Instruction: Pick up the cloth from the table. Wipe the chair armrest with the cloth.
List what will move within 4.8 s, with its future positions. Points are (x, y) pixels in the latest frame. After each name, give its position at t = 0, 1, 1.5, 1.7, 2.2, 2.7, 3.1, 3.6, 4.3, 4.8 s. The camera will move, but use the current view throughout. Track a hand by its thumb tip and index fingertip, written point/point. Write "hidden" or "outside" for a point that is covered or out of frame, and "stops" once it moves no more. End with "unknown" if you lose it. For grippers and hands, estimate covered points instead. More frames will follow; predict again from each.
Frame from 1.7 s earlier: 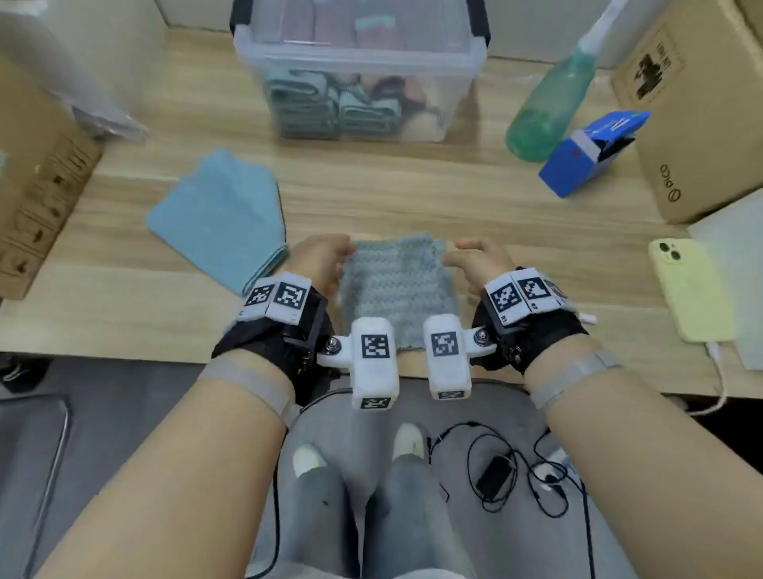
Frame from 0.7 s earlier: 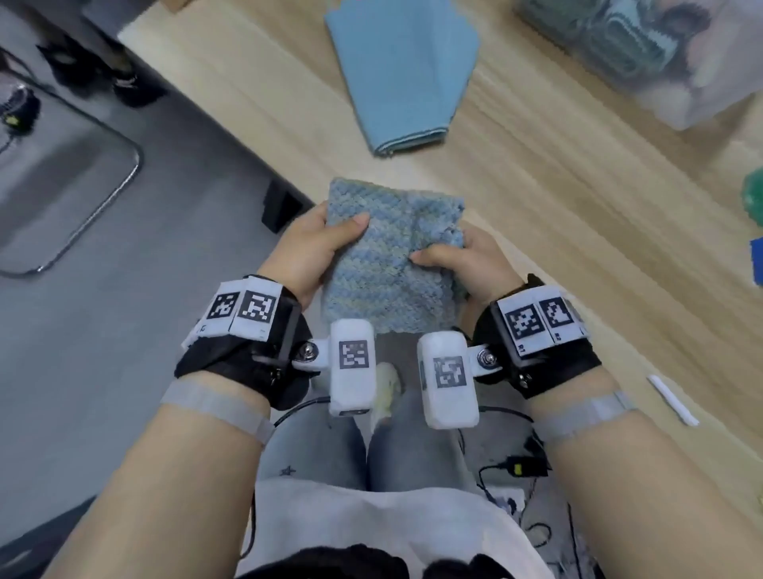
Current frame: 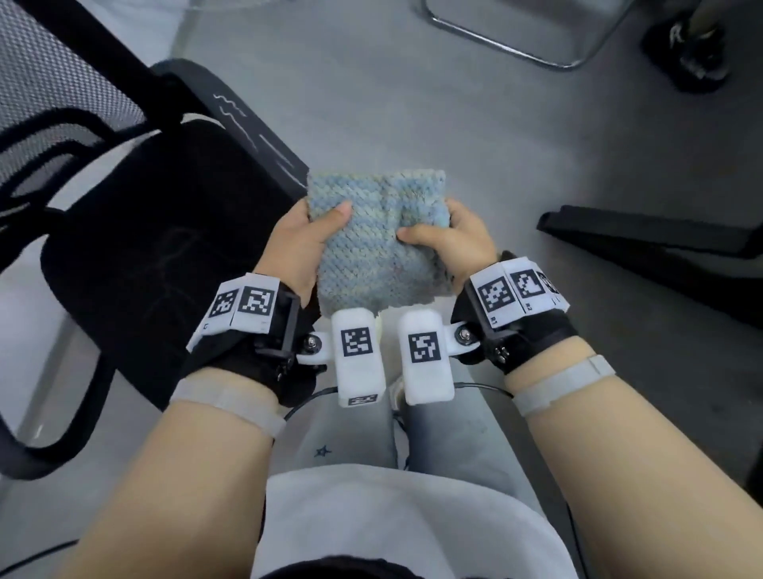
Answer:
blue and yellow knitted cloth: (378, 239) (296, 201) (276, 182) (224, 133) (259, 167) (275, 158) (228, 119) (276, 158) (324, 219) (307, 182)
left hand: (351, 207)/(356, 195) (276, 235)/(272, 207) (307, 222)/(310, 199) (311, 219)/(314, 206) (320, 226)/(315, 223) (299, 198)/(291, 179) (300, 192)/(291, 183) (307, 224)/(307, 213) (303, 220)/(310, 206) (303, 211)/(311, 206)
right hand: (395, 235)/(404, 215) (315, 228)/(281, 181) (292, 191)/(257, 159) (231, 138)/(204, 108) (263, 164)/(233, 135) (281, 161)/(257, 132) (228, 107)/(199, 76) (282, 155)/(249, 124) (347, 246)/(311, 193) (324, 214)/(305, 156)

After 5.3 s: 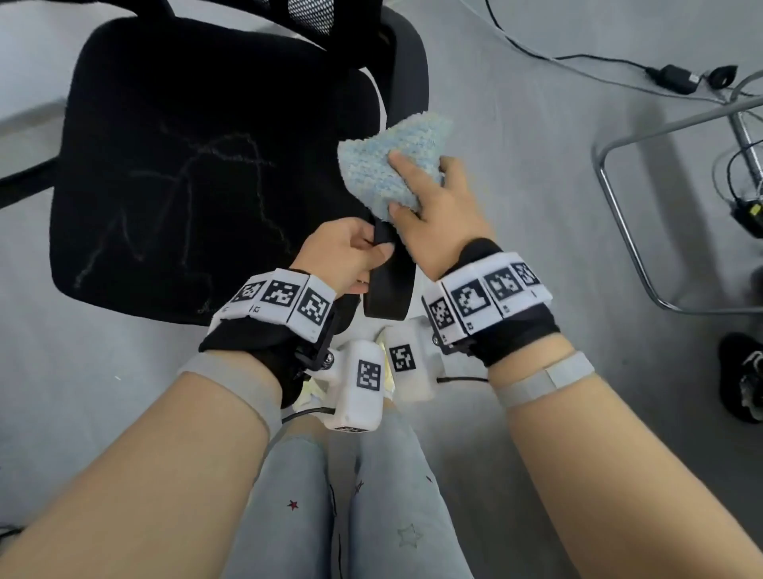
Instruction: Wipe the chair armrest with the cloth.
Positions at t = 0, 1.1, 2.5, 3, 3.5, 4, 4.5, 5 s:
blue and yellow knitted cloth: (391, 165) (388, 52) outside outside outside outside outside outside
left hand: (393, 244)/(391, 244) (390, 237)/(396, 221) outside outside outside outside outside outside
right hand: (397, 198)/(396, 145) (400, 52)/(399, 3) outside outside outside outside outside outside

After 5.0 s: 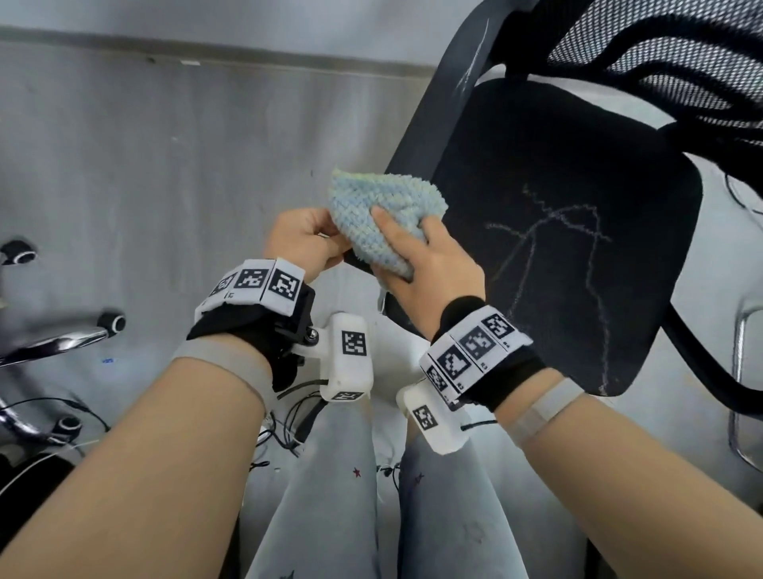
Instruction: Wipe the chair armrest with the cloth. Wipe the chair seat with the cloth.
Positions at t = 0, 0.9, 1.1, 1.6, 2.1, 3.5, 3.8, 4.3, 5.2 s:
blue and yellow knitted cloth: (385, 215) (383, 182) (443, 83) (419, 122) (415, 139) (435, 121) (439, 126) (521, 270) (492, 291)
left hand: (350, 235)/(356, 224) (348, 269)/(354, 260) (356, 266)/(356, 266) (401, 238)/(413, 197) (398, 229)/(413, 191) (379, 218)/(396, 215) (376, 216)/(394, 177) (506, 225)/(527, 191) (449, 262)/(455, 210)
right hand: (373, 270)/(373, 210) (372, 224)/(375, 168) (424, 110)/(455, 64) (427, 148)/(428, 97) (424, 165)/(419, 111) (436, 146)/(444, 89) (430, 148)/(449, 91) (539, 261)/(543, 259) (492, 299)/(492, 267)

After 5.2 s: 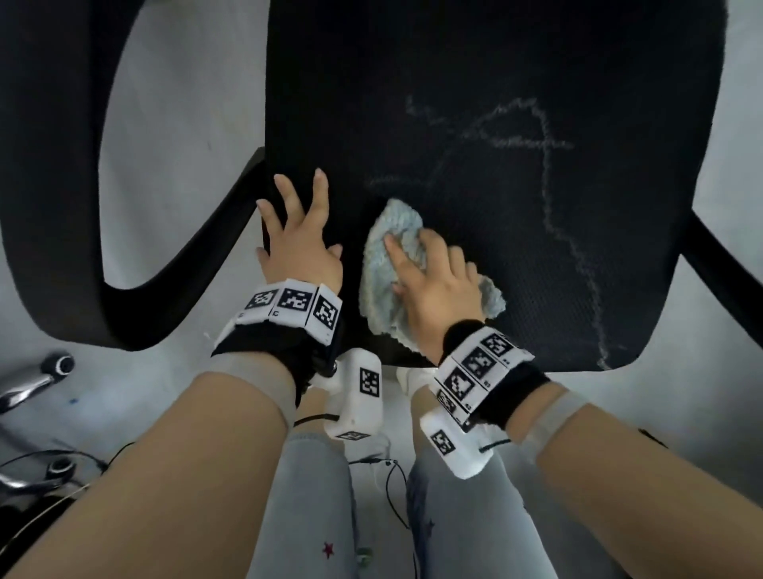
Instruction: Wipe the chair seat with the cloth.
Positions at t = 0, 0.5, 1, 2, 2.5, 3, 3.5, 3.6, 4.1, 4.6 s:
blue and yellow knitted cloth: (399, 272) (395, 175) (433, 98) (457, 146) (442, 174) (396, 236) (380, 253) (331, 307) (345, 302) (389, 245)
left hand: (330, 244)/(316, 166) (300, 247)/(317, 172) (299, 257)/(315, 172) (354, 254)/(316, 181) (397, 256)/(311, 183) (367, 263)/(312, 183) (291, 325)/(285, 295) (294, 323)/(291, 295) (288, 321)/(299, 336) (287, 325)/(300, 323)
right hand: (400, 285)/(396, 237) (401, 191)/(395, 131) (444, 134)/(445, 53) (460, 174)/(460, 103) (437, 188)/(430, 121) (397, 247)/(376, 211) (387, 275)/(371, 224) (347, 329)/(326, 297) (352, 314)/(321, 279) (401, 258)/(379, 209)

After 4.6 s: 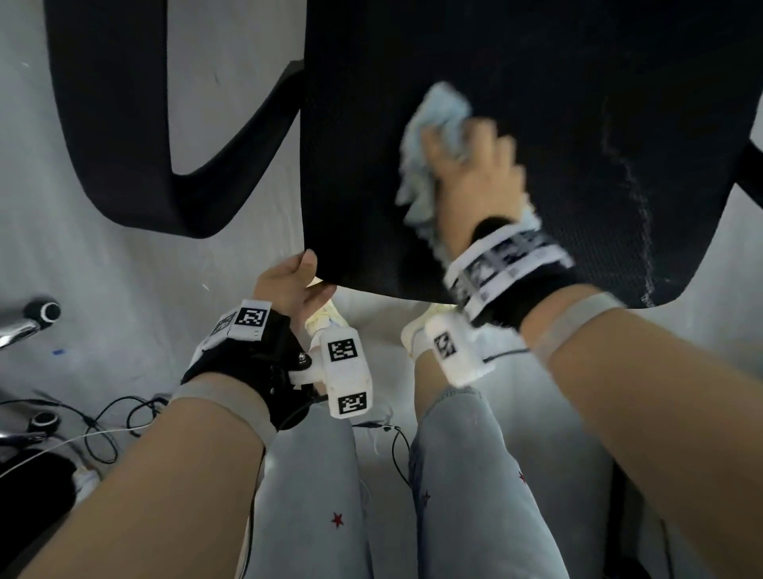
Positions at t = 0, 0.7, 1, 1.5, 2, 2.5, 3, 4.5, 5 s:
blue and yellow knitted cloth: (435, 161) (407, 201) (446, 218) (445, 251) (486, 247) (501, 197) (493, 156) (463, 128) (612, 173)
left hand: (314, 252)/(325, 254) (314, 266)/(320, 252) (329, 242)/(327, 216) (406, 243)/(367, 159) (464, 244)/(387, 146) (467, 240)/(377, 148) (477, 224)/(383, 155) (458, 247)/(377, 158) (548, 204)/(462, 86)
right hand: (447, 176)/(427, 120) (411, 225)/(394, 164) (452, 248)/(437, 183) (458, 264)/(422, 243) (489, 266)/(479, 217) (501, 211)/(500, 151) (488, 165)/(492, 100) (466, 135)/(444, 83) (611, 191)/(620, 122)

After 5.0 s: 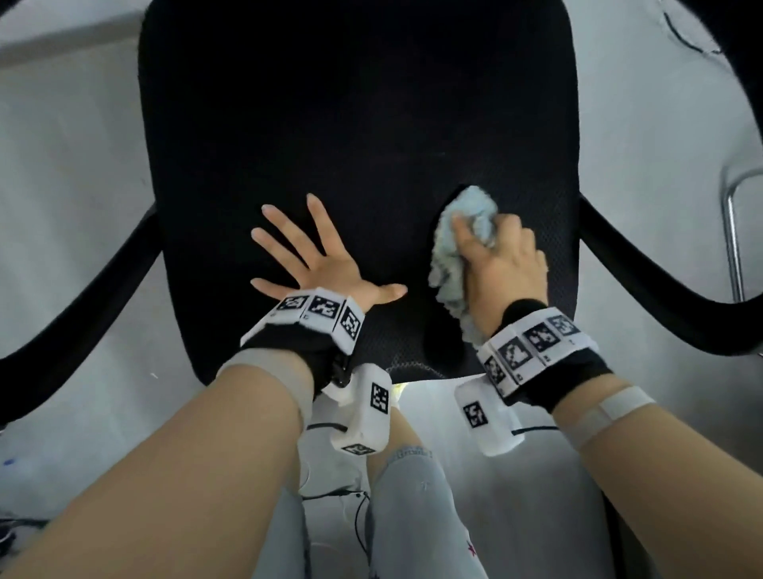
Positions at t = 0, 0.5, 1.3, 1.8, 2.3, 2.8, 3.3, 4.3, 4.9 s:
blue and yellow knitted cloth: (461, 253) (416, 217) (414, 164) (448, 175) (450, 230) (450, 269) (458, 294) (494, 310) (522, 307)
left hand: (407, 290)/(304, 199) (409, 257)/(307, 196) (392, 276)/(302, 199) (420, 274)/(311, 200) (433, 266)/(318, 225) (379, 320)/(323, 218) (355, 327)/(322, 227) (357, 329)/(326, 248) (361, 331)/(326, 246)
right hand: (465, 269)/(457, 209) (418, 225)/(409, 166) (417, 164)/(410, 106) (455, 177)/(442, 126) (453, 233)/(444, 180) (451, 291)/(452, 231) (469, 311)/(473, 258) (483, 348)/(499, 281) (502, 338)/(535, 276)

